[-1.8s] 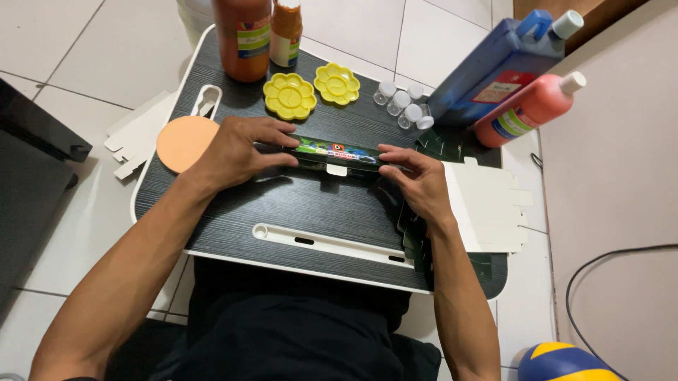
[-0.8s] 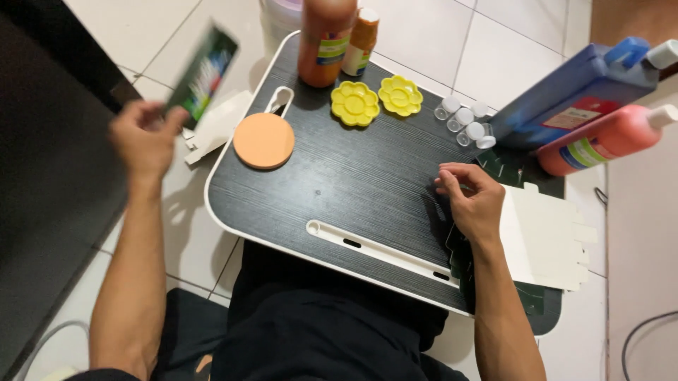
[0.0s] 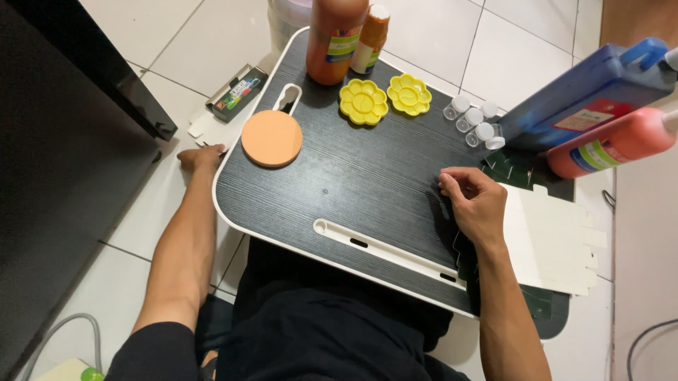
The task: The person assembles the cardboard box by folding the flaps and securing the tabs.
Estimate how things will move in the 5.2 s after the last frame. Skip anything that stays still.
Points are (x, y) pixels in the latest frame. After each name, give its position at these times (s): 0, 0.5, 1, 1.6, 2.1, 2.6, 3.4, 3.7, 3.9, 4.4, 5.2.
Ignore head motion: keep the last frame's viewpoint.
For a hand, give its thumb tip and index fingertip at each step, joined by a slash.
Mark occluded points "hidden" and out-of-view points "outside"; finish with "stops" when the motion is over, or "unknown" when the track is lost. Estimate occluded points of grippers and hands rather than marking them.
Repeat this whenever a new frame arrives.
white and green cardboard box blank: (220, 127) (194, 93) (310, 117) (460, 148) (446, 144) (417, 175) (412, 165) (409, 166) (406, 166) (409, 168) (398, 159)
left hand: (222, 148)/(197, 155) (181, 112)/(167, 109) unknown
right hand: (442, 174)/(443, 172) (442, 178)/(443, 176) (471, 169)/(469, 165) (472, 170)/(479, 163) (461, 173)/(466, 169) (435, 216)/(459, 196) (406, 202)/(409, 202) (409, 199)/(408, 205) (415, 197)/(416, 204) (413, 199)/(413, 203) (423, 198)/(420, 197)

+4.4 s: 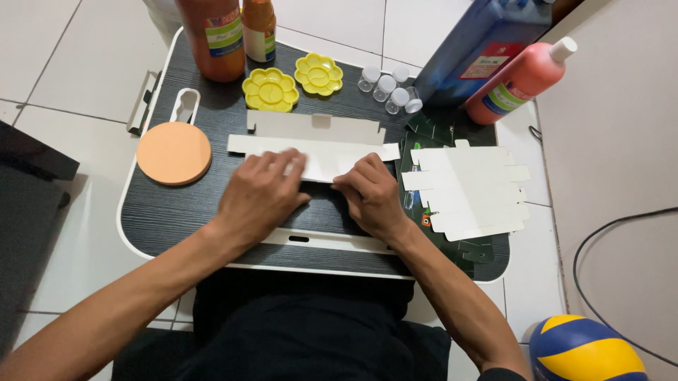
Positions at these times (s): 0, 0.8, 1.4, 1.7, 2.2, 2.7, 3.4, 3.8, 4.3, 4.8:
white and green cardboard box blank: (315, 148) (302, 141) (305, 143) (309, 141) (310, 143) (308, 145) (301, 145) (307, 150) (301, 163) (306, 154)
left hand: (310, 190)/(295, 172) (306, 174)/(299, 176) (305, 187)/(300, 180) (304, 165)/(295, 150) (316, 178)/(290, 150) (278, 175)/(272, 145) (289, 188)/(292, 151) (303, 182)/(307, 141) (296, 184)/(298, 154) (299, 174)/(307, 123)
right hand: (335, 178)/(336, 183) (347, 174)/(344, 174) (344, 184)/(347, 179) (345, 168)/(347, 151) (321, 176)/(348, 156) (338, 183)/(352, 154) (351, 175)/(354, 163) (350, 167)/(358, 150) (346, 179)/(345, 152) (347, 166)/(352, 118)

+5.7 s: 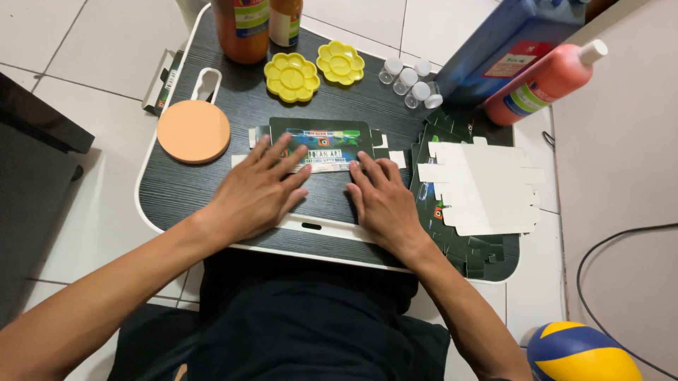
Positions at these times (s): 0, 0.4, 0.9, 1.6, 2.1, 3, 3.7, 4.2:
white and green cardboard box blank: (319, 146) (315, 150) (318, 153) (354, 123) (349, 152) (341, 135) (322, 136) (322, 125)
left hand: (309, 192)/(311, 168) (285, 194)/(281, 173) (306, 180)/(299, 107) (376, 207)/(379, 163) (320, 213)/(338, 159) (318, 161)/(316, 161) (316, 163)/(311, 159) (321, 160)/(312, 157)
right hand: (348, 184)/(351, 163) (360, 181)/(363, 166) (358, 180)/(367, 172) (378, 133)/(381, 134) (374, 123)/(376, 104) (356, 185)/(363, 150) (352, 169)/(350, 165) (355, 157)/(352, 154)

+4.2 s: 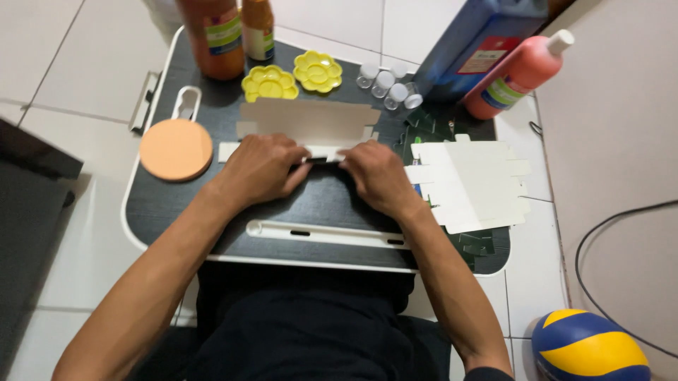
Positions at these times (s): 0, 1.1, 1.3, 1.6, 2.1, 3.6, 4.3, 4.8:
white and green cardboard box blank: (307, 134) (307, 136) (306, 138) (301, 134) (306, 136) (307, 141) (310, 128) (321, 169)
left hand: (308, 168)/(300, 166) (321, 187)/(315, 163) (298, 190)/(293, 162) (275, 190)/(267, 166) (276, 188)/(266, 166) (326, 170)/(319, 144) (259, 112)/(253, 84) (279, 130)/(281, 96)
right hand: (341, 163)/(339, 160) (326, 179)/(321, 157) (324, 186)/(325, 158) (327, 187)/(335, 159) (356, 166)/(356, 169) (345, 171)/(340, 168) (344, 155)/(356, 123) (334, 134)/(335, 136)

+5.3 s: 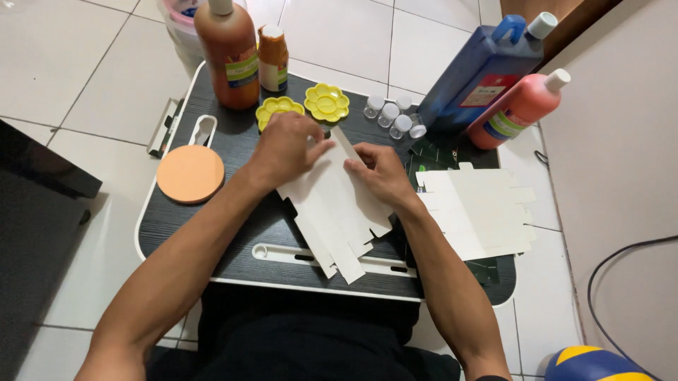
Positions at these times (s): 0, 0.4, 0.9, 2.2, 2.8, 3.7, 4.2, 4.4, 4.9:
white and green cardboard box blank: (334, 206) (326, 206) (332, 207) (340, 221) (348, 231) (348, 215) stops
left hand: (329, 147)/(319, 140) (322, 153)/(319, 147) (329, 158)/(318, 143) (327, 167)/(324, 155) (331, 178)/(324, 176) (322, 159)/(319, 136) (336, 171)/(334, 154) (328, 164)/(322, 129) (318, 159)/(321, 128)
right hand: (344, 161)/(339, 158) (342, 170)/(337, 168) (347, 170)/(344, 170) (347, 151)/(345, 149) (336, 173)/(343, 169) (351, 156)/(356, 153) stops

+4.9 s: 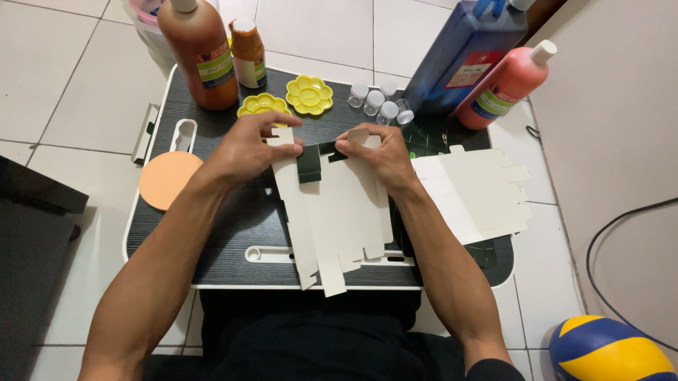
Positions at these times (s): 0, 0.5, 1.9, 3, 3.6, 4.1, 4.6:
left hand: (302, 151)/(303, 119) (310, 154)/(312, 151) (313, 165)/(308, 104) (307, 143)/(317, 133) (312, 157)/(310, 154) (318, 150)/(312, 150) (322, 177)/(315, 128)

